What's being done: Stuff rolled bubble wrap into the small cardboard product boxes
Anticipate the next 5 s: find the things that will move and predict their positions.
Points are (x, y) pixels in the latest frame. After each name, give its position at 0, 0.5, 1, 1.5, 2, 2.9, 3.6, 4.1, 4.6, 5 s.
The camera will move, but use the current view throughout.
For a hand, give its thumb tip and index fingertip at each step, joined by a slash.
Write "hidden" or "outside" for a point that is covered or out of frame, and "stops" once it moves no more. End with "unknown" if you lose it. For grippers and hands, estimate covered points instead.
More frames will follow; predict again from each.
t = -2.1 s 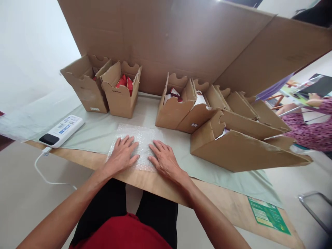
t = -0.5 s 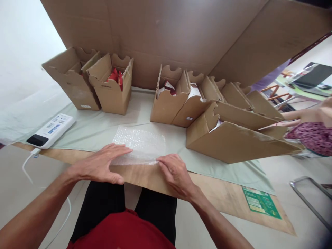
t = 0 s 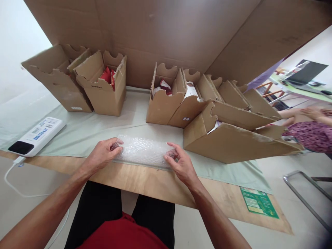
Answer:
small bubble wrap sheet: (144, 151) (144, 152) (145, 148) (150, 147) (144, 152) (307, 110) (262, 128) (259, 132) (255, 133) (116, 128)
left hand: (122, 147)/(123, 146) (121, 144)/(117, 138) (124, 144)/(118, 145) (114, 120)/(131, 122) (140, 146)/(138, 141) (247, 102)/(237, 110) (221, 114)/(214, 116) (235, 111)/(231, 115) (245, 131)/(233, 132) (216, 130)/(207, 120)
right hand: (165, 156)/(165, 144) (166, 149)/(166, 141) (167, 148)/(169, 149) (169, 166)/(170, 164) (176, 174)/(173, 160) (320, 127)/(320, 128) (284, 138)/(291, 142) (286, 137)/(290, 136) (252, 134)/(258, 138) outside/(325, 156)

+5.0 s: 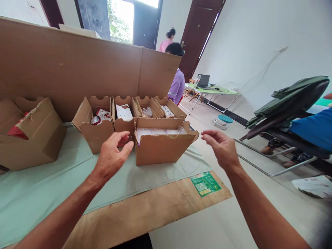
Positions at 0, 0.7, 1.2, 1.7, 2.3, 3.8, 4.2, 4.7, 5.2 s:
cardboard box with white and purple packs: (163, 143) (154, 165) (32, 192) (16, 188) (36, 170) (62, 123) stops
cardboard box with red snack bags: (27, 136) (27, 136) (27, 136) (27, 136) (27, 136) (27, 136) (27, 136) outside (79, 188)
left hand: (133, 141)/(130, 133) (126, 187)/(114, 165) (48, 241)/(11, 230) (73, 233)/(21, 231) (63, 218)/(29, 207) (65, 169)/(63, 155) (30, 196)/(23, 184) outside outside/(3, 221)
right hand: (203, 134)/(203, 132) (168, 174)/(170, 168) (62, 159)/(78, 134) (40, 155)/(62, 131) (70, 173)/(75, 160) (67, 204)/(68, 207) (17, 154)/(15, 128) outside (121, 186)/(125, 157)

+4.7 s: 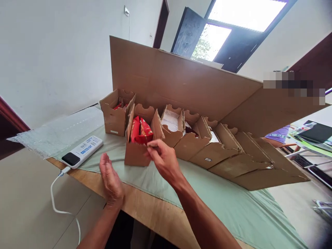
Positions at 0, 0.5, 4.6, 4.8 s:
cardboard box with red snack bags: (142, 136) (171, 186) (243, 191) (241, 195)
long bubble wrap sheet: hidden hidden (65, 166) (137, 195)
left hand: (107, 164)/(104, 153) (136, 191)/(140, 178) (92, 143)/(84, 147) (137, 179)/(135, 184)
right hand: (150, 148)/(148, 149) (238, 224)/(232, 193) (234, 220)/(234, 221) (238, 226)/(237, 222)

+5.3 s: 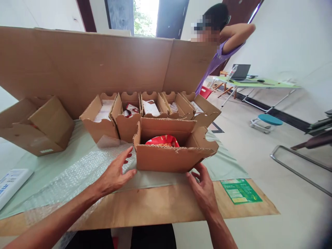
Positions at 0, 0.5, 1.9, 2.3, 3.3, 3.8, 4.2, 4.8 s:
cardboard box with red snack bags: (170, 147) (190, 141) (181, 141) stops
long bubble wrap sheet: (78, 181) (78, 181) (105, 186) (105, 192) (113, 187) (114, 190) (116, 192) (120, 212)
left hand: (134, 169)/(134, 150) (162, 171)/(160, 146) (99, 231)/(111, 195) (92, 225)/(109, 204) (84, 187)/(81, 191) (85, 187)/(76, 192) (83, 186)/(85, 172) (130, 159)/(136, 147)
right hand: (188, 171)/(192, 161) (201, 164)/(204, 156) (164, 210)/(164, 192) (164, 219)/(155, 218) (170, 183)/(174, 186) (171, 184)/(171, 186) (172, 186)/(171, 187) outside

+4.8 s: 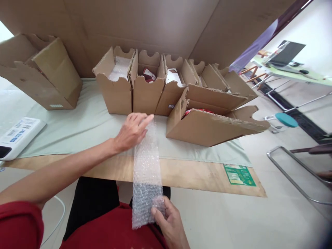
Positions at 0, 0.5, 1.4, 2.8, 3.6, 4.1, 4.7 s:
cardboard box with red snack bags: (210, 120) (210, 120) (210, 120) (210, 120) (210, 120) (210, 120) (218, 120)
long bubble wrap sheet: (147, 173) (145, 145) (143, 144) (146, 145) (153, 165) (303, 128) (231, 116)
left hand: (145, 129)/(153, 119) (133, 168)/(139, 145) (134, 170)/(139, 160) (138, 146)/(139, 139) (148, 171)/(143, 141) (172, 141)/(175, 106) (190, 128)/(201, 129)
right hand: (153, 206)/(153, 209) (163, 157)/(156, 157) (152, 168)/(145, 161) (151, 159)/(148, 151) (153, 178)/(155, 145) (284, 136)/(285, 130) (233, 118)/(236, 117)

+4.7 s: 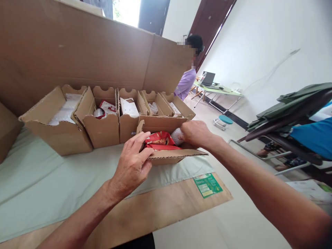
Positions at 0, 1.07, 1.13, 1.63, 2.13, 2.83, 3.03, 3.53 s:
cardboard box with red snack bags: (167, 144) (169, 143) (170, 146) (153, 171) (48, 185) outside (1, 165) (5, 131)
left hand: (145, 158)/(154, 156) (147, 170)/(139, 143) (146, 173)/(138, 147) (111, 215)/(106, 186) outside unknown
right hand: (182, 135)/(184, 134) (181, 162)/(181, 152) (180, 165)/(180, 156) (166, 193)/(170, 187) outside/(75, 230) (48, 200)/(35, 183) (51, 188)/(41, 170) (60, 187)/(46, 179)

